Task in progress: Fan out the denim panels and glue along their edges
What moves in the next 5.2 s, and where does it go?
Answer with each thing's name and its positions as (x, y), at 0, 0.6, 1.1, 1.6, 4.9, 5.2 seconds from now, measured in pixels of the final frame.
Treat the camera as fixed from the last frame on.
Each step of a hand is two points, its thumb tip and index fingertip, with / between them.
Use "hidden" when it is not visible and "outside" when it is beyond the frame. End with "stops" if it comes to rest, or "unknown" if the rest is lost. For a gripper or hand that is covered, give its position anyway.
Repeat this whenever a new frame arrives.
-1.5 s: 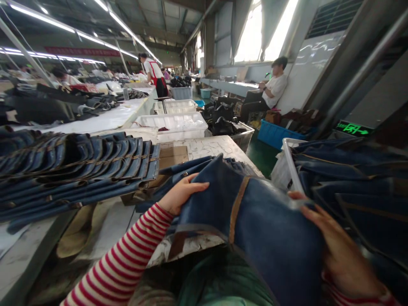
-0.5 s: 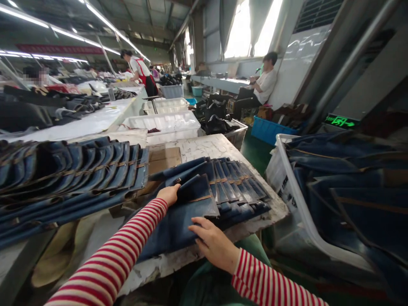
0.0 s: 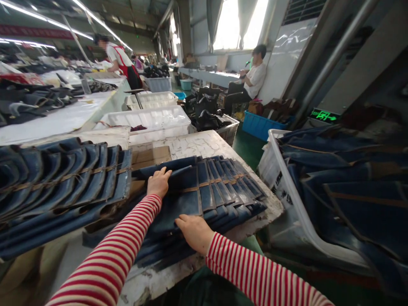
blue denim panel with tan stripe: (175, 196) (181, 191) (182, 189) (182, 188) hidden hidden
blue denim panel with tan stripe: (373, 206) (373, 206) (373, 206) (373, 206) (190, 234) (193, 241)
left hand: (164, 176)/(171, 169) (170, 174)/(174, 169) (175, 164)/(177, 156) (176, 167)/(179, 159) (166, 206)/(172, 203) (171, 209)/(178, 204)
right hand: (183, 227)/(177, 223) (184, 229)/(176, 221) (182, 228)/(184, 221) (185, 226)/(187, 218) (249, 198)/(229, 205) (245, 268)/(235, 251)

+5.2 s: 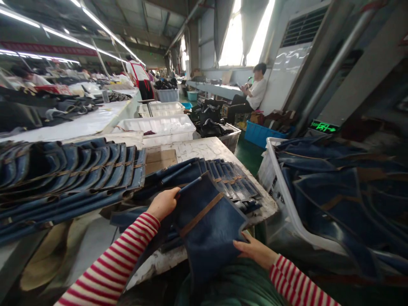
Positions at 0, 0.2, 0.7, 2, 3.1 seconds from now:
blue denim panel with tan stripe: (194, 223) (196, 224) (197, 228) (179, 191) (175, 188)
left hand: (177, 196)/(183, 194) (175, 195)/(182, 193) (182, 190)/(179, 191) (174, 174)/(177, 171) (168, 173)/(169, 168)
right hand: (237, 246)/(230, 237) (239, 252)/(230, 249) (217, 263)/(213, 269) (178, 210)/(174, 216) unknown

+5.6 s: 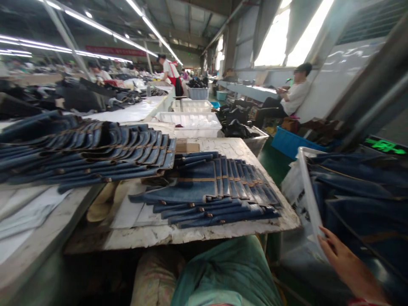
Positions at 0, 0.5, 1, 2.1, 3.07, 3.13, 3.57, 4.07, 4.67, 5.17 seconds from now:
glue bottle with green nozzle: hidden hidden (150, 235) (302, 198) (283, 161) (281, 161) (280, 161) (283, 162) (278, 162) (276, 160)

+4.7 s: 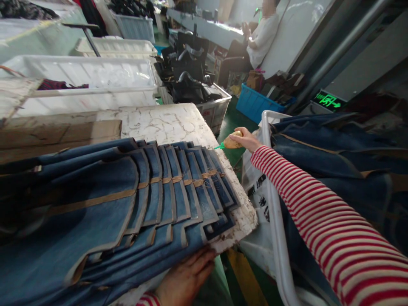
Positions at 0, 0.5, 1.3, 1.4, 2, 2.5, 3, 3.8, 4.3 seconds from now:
glue bottle with green nozzle: (233, 141) (230, 139) (228, 139) (228, 139) (235, 151) (235, 151) (238, 159) (240, 167) (243, 179)
right hand: (230, 136)/(234, 132) (227, 132)/(229, 131) (223, 132)/(226, 132) (223, 132)/(226, 132) (226, 145)/(230, 147) (227, 145)/(230, 146) (231, 151)/(232, 152) (233, 162)/(233, 161) (235, 175)/(234, 172)

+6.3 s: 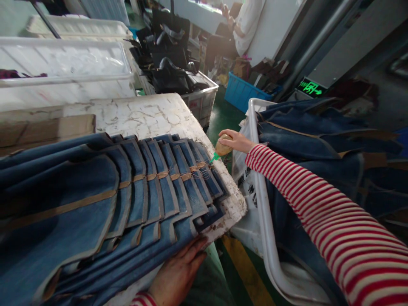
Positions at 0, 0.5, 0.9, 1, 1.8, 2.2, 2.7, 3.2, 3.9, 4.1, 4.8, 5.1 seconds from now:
glue bottle with green nozzle: (224, 147) (223, 145) (216, 138) (215, 137) (223, 146) (210, 127) (210, 134) (208, 129) (217, 144) (217, 145) (223, 155) (226, 167)
left hand: (188, 267)/(206, 257) (186, 268)/(207, 255) (186, 267)/(206, 257) (186, 267)/(206, 257) (198, 266)/(205, 256) (188, 263)/(205, 256) (190, 264)/(205, 255) (188, 265)/(206, 256) stops
right hand: (220, 141)/(219, 137) (218, 140)/(218, 137) (212, 132)/(213, 130) (211, 130)/(213, 128) (215, 138)/(216, 139) (208, 119)/(210, 120) (205, 127)/(207, 127) (205, 122)/(207, 122) (210, 137)/(210, 137) (211, 139)/(211, 139) (217, 149)/(215, 148) (220, 159)/(217, 157)

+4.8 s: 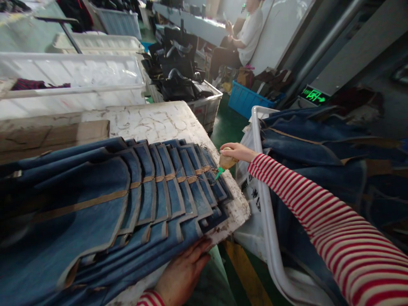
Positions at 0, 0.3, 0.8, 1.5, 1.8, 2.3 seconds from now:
glue bottle with green nozzle: (228, 160) (231, 170) (234, 175) (229, 168) (224, 155) (222, 152)
right hand: (222, 153)/(220, 153) (224, 163)/(222, 161) (227, 167)/(224, 165) (223, 162)/(221, 159) (221, 150)/(220, 145) (220, 146)/(219, 143)

